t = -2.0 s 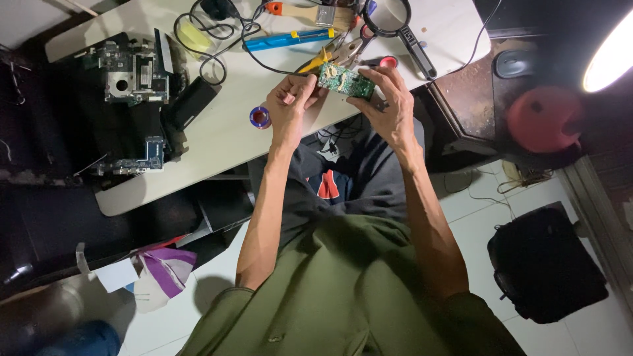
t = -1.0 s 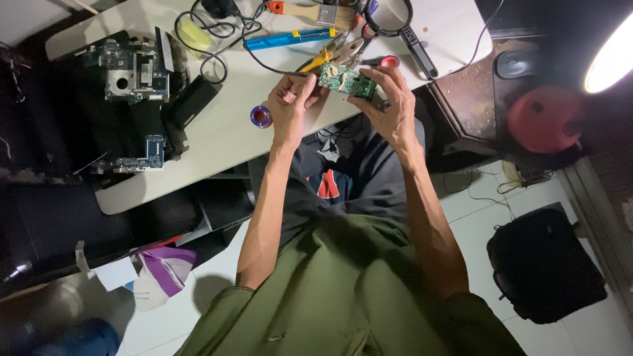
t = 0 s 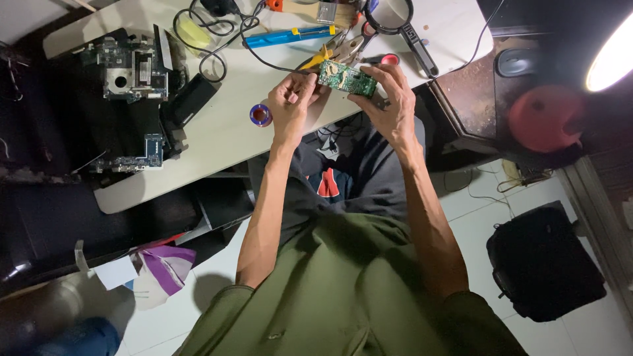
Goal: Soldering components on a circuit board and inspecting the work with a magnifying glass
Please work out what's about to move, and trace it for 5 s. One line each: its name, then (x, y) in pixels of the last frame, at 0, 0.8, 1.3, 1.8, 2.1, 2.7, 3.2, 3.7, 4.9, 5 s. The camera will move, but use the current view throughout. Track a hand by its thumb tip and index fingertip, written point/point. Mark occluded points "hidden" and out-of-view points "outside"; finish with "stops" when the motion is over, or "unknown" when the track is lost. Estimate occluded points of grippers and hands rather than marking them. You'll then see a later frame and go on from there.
black magnifying glass: (400, 25) (400, 27) (385, 39) (350, 107) stops
right hand: (350, 94)/(364, 68) (396, 51)/(405, 38) (392, 60)/(402, 44) (355, 125)/(368, 101) stops

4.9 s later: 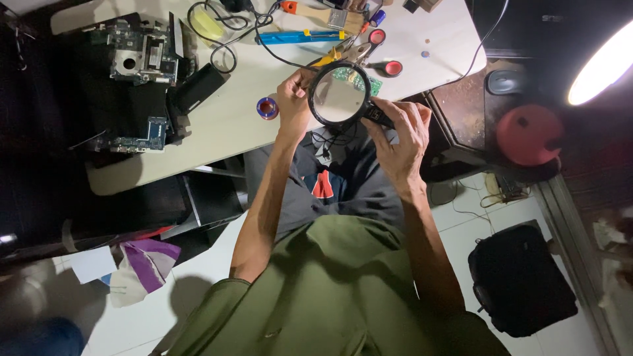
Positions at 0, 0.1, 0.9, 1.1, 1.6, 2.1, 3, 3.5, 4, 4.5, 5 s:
orange soldering iron: hidden hidden hidden hidden hidden hidden hidden outside outside outside (508, 0)
black magnifying glass: (354, 101) (354, 101) (416, 32) stops
right hand: (360, 118)/(375, 97) (361, 117)/(376, 97) (422, 52)/(432, 39) (423, 54)/(443, 33) (350, 179)/(369, 154) (325, 186)/(335, 160) (367, 147)/(362, 141) (416, 117)/(407, 116) (458, 13)/outside outside (510, 1)/outside

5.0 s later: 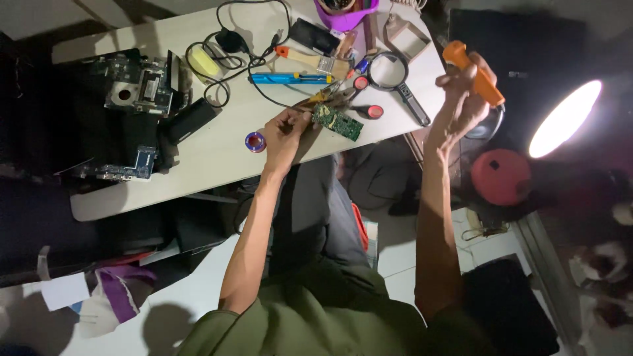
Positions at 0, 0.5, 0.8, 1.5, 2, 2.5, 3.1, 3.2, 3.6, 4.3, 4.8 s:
orange soldering iron: (469, 69) (409, 158) (382, 170) (374, 164) (373, 163) (372, 162) (374, 161) stops
right hand: (471, 69)/(470, 60) (411, 155)/(410, 147) (381, 167)/(382, 157) (371, 161)/(374, 152) (370, 159)/(373, 151) (368, 157)/(372, 150) (372, 157)/(374, 149) stops

